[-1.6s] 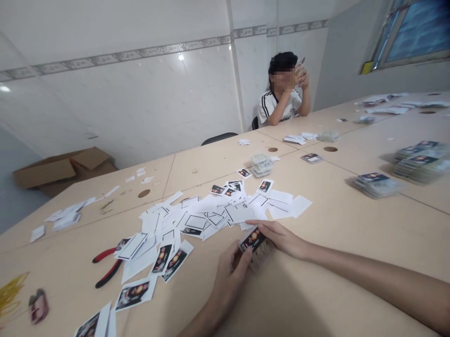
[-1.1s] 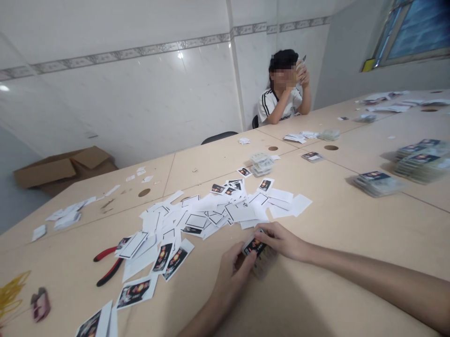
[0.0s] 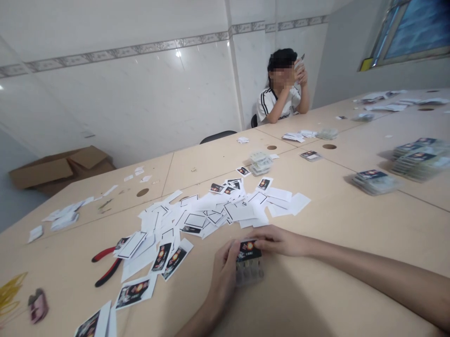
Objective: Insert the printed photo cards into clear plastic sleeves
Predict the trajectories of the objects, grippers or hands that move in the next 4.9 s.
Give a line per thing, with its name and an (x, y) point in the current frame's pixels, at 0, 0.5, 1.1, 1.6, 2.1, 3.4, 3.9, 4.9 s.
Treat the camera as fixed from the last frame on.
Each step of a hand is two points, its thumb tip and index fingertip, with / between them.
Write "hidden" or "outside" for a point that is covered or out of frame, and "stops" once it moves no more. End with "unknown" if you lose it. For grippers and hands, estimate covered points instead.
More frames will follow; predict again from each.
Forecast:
clear plastic case with photo label: (249, 260) (250, 259) (255, 249) (254, 247) (338, 154) (386, 179) stops
clear plastic case: hidden hidden hidden hidden hidden hidden (255, 161) (248, 252)
left hand: (240, 241)/(247, 252) (240, 241)/(249, 251) (244, 245)/(249, 251) (251, 247)/(254, 254) (250, 248)/(257, 254) (252, 253)/(258, 254) (252, 255)/(258, 255) (241, 245)/(231, 228)
right hand: (255, 245)/(246, 250) (257, 254)/(245, 239) (259, 218)/(260, 234) (253, 271)/(244, 222) (323, 163)/(329, 146) (285, 191)/(279, 180) (257, 172)/(253, 167) (264, 260)/(252, 258)

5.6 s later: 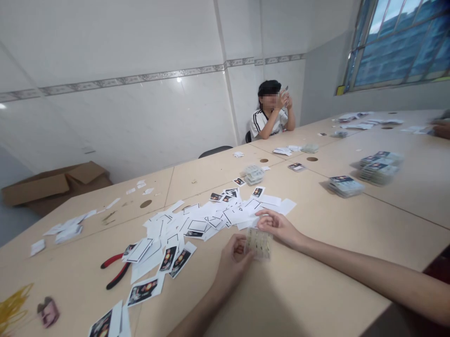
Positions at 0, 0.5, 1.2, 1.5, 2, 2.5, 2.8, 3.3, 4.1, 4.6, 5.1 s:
clear plastic case: (259, 243) (261, 248) (265, 251) stops
printed photo card: hidden hidden hidden hidden hidden hidden hidden (238, 187) (243, 198) (244, 223) (241, 226)
left hand: (254, 252)/(251, 242) (260, 267)/(254, 240) (263, 273)/(269, 256) (262, 274)/(268, 259) (262, 276)/(268, 264) (261, 274)/(269, 261) (261, 274)/(270, 261) (261, 273)/(269, 261) (256, 268)/(265, 256) (240, 250)/(241, 233) (240, 246)/(241, 235)
right hand: (260, 228)/(257, 217) (259, 236)/(253, 224) (265, 214)/(258, 208) (244, 198)/(236, 195) (239, 199)/(231, 196) (237, 198)/(232, 195) (238, 197)/(233, 195) (240, 183)/(236, 184) (250, 200)/(256, 199) (253, 222)/(254, 220) (252, 231)/(247, 231)

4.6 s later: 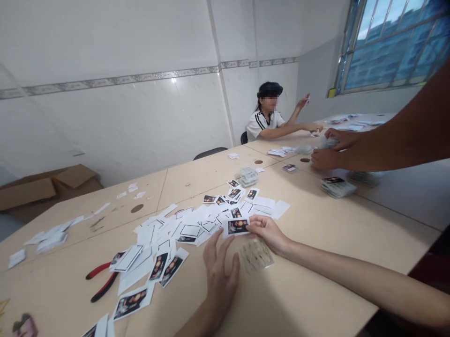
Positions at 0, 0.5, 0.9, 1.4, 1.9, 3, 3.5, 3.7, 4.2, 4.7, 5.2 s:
printed photo card: (238, 227) (234, 230) (238, 241) (238, 241) (228, 241) (239, 246) (233, 245) (233, 244) (228, 244) (232, 245) (233, 244)
white backing paper: hidden hidden hidden hidden (239, 236) (248, 229) (246, 227) (247, 227) (251, 218) (247, 222) hidden
left hand: (233, 255)/(234, 238) (233, 251)/(235, 240) (236, 252)/(238, 250) (234, 250)/(237, 248) (233, 250)/(235, 251) (231, 254)/(235, 256) (224, 249)/(228, 253) (224, 250)/(228, 255) (221, 249)/(225, 253) (226, 249)/(233, 237) (226, 247)/(233, 235)
right hand: (246, 226)/(248, 224) (245, 235)/(240, 235) (242, 252)/(240, 247) (242, 248)/(241, 244) (246, 234)/(245, 231) (252, 221)/(253, 217) (253, 218)/(255, 214) (254, 218)/(256, 214) (259, 213)/(261, 210) (257, 209)/(255, 196) (280, 185)/(276, 166)

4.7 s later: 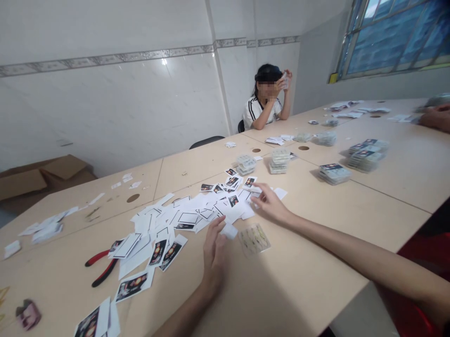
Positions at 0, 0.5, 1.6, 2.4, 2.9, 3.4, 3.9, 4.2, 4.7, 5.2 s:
clear plastic case: (254, 240) (254, 240) (251, 240) (250, 244) (251, 244) (251, 242) (248, 240) (246, 240) (245, 235) (244, 233)
printed photo card: (229, 231) (231, 231) (228, 239) (247, 234) (248, 232) (255, 220) (255, 221) stops
stack of clear plastic cases: (278, 161) (275, 163) (263, 158) stops
left hand: (223, 236)/(230, 224) (223, 233)/(230, 223) (222, 237)/(234, 243) (233, 247)/(244, 244) (240, 244)/(232, 226) (248, 257)/(243, 232) (249, 258)/(241, 229) (248, 258)/(242, 227) (248, 250)/(235, 216) (248, 249)/(241, 219)
right hand: (254, 197)/(252, 185) (277, 174)/(273, 155) (246, 262)/(236, 229) (244, 234)/(241, 234) (245, 232)/(243, 230) (250, 217)/(252, 213) (249, 216)/(253, 215) (249, 220)/(252, 217) (250, 220)/(247, 214) (253, 219)/(250, 215)

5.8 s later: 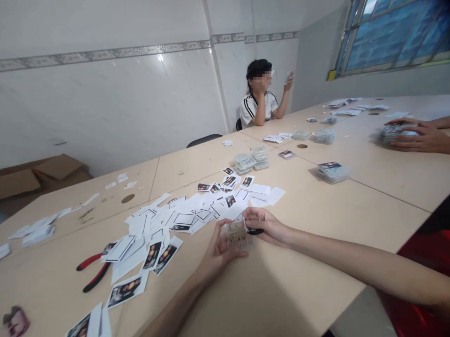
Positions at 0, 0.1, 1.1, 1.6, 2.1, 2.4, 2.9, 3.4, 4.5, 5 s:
clear plastic case with photo label: (332, 168) (332, 168) (332, 168) (332, 168) (338, 163) (333, 164) (362, 155) hidden hidden hidden
printed photo card: (253, 228) (253, 225) (300, 180) (308, 175) hidden hidden hidden hidden (245, 219) (242, 227)
stack of photo-labelled plastic cases: (332, 173) (332, 173) (332, 173) (332, 173) (336, 168) (331, 169) (360, 160) (356, 154) hidden hidden
right hand: (247, 226)/(246, 220) (247, 224)/(246, 217) (300, 181)/(301, 178) (309, 175)/(311, 174) (327, 174)/(352, 141) (327, 177)/(349, 148) (353, 162)/(399, 130) (351, 162)/(339, 151) (242, 228)/(240, 211) (247, 234)/(238, 215)

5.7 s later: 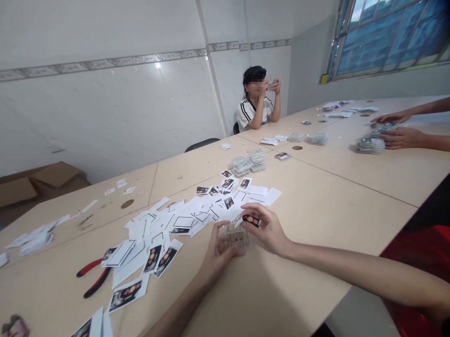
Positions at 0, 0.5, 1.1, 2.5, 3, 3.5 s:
clear plastic case: (236, 240) (240, 238) (243, 241) hidden hidden (197, 226)
printed photo card: (250, 220) (248, 225) (246, 228) hidden hidden (203, 221)
right hand: (244, 224)/(243, 210) (243, 224)/(238, 214) (241, 229)/(237, 222) unknown

